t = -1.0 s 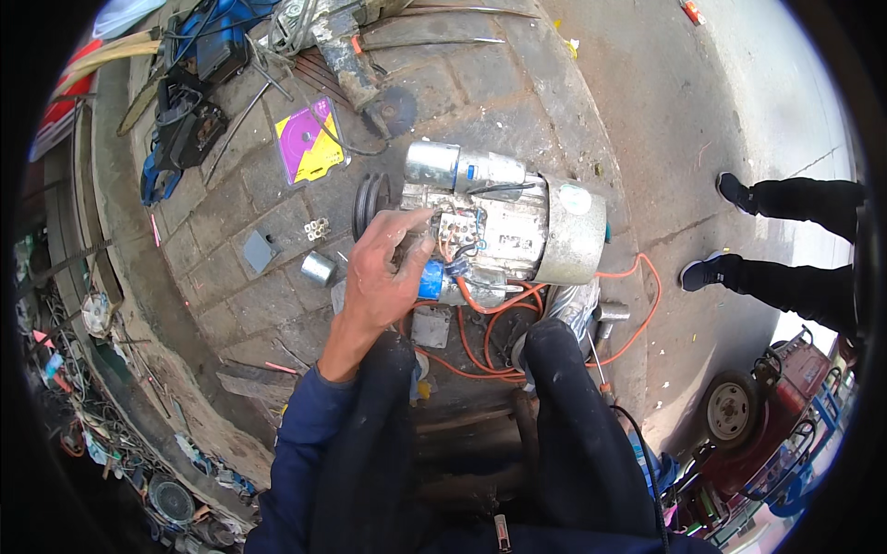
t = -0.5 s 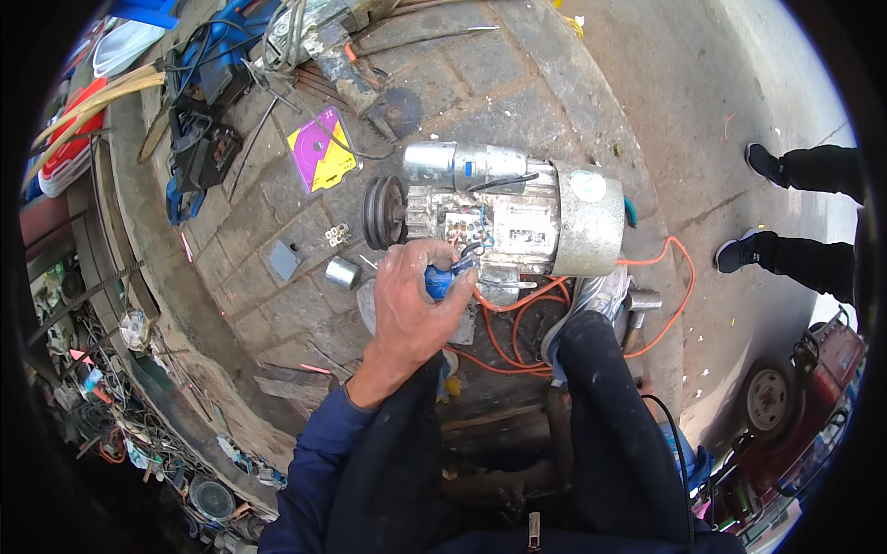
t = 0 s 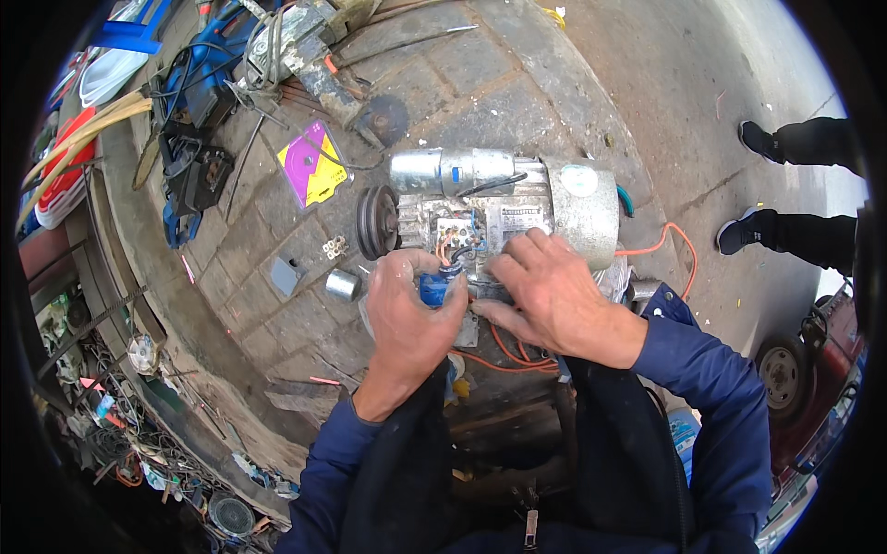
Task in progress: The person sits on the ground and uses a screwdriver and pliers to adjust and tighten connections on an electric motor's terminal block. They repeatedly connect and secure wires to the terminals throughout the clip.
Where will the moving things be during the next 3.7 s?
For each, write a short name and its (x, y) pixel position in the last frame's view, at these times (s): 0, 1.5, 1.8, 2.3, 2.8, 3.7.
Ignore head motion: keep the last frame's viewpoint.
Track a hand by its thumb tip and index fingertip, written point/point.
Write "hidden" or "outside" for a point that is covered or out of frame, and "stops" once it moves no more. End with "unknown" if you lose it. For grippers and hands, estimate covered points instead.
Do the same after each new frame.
left hand: (455, 280)/(432, 263) (459, 282)/(439, 274) (464, 283)/(441, 271) (428, 264)/(425, 254) (404, 243)/(401, 227) (408, 256)/(405, 249)
right hand: (495, 299)/(500, 271) (498, 293)/(487, 261) (497, 299)/(493, 262) (514, 270)/(510, 234) (514, 256)/(505, 228) (499, 261)/(506, 248)

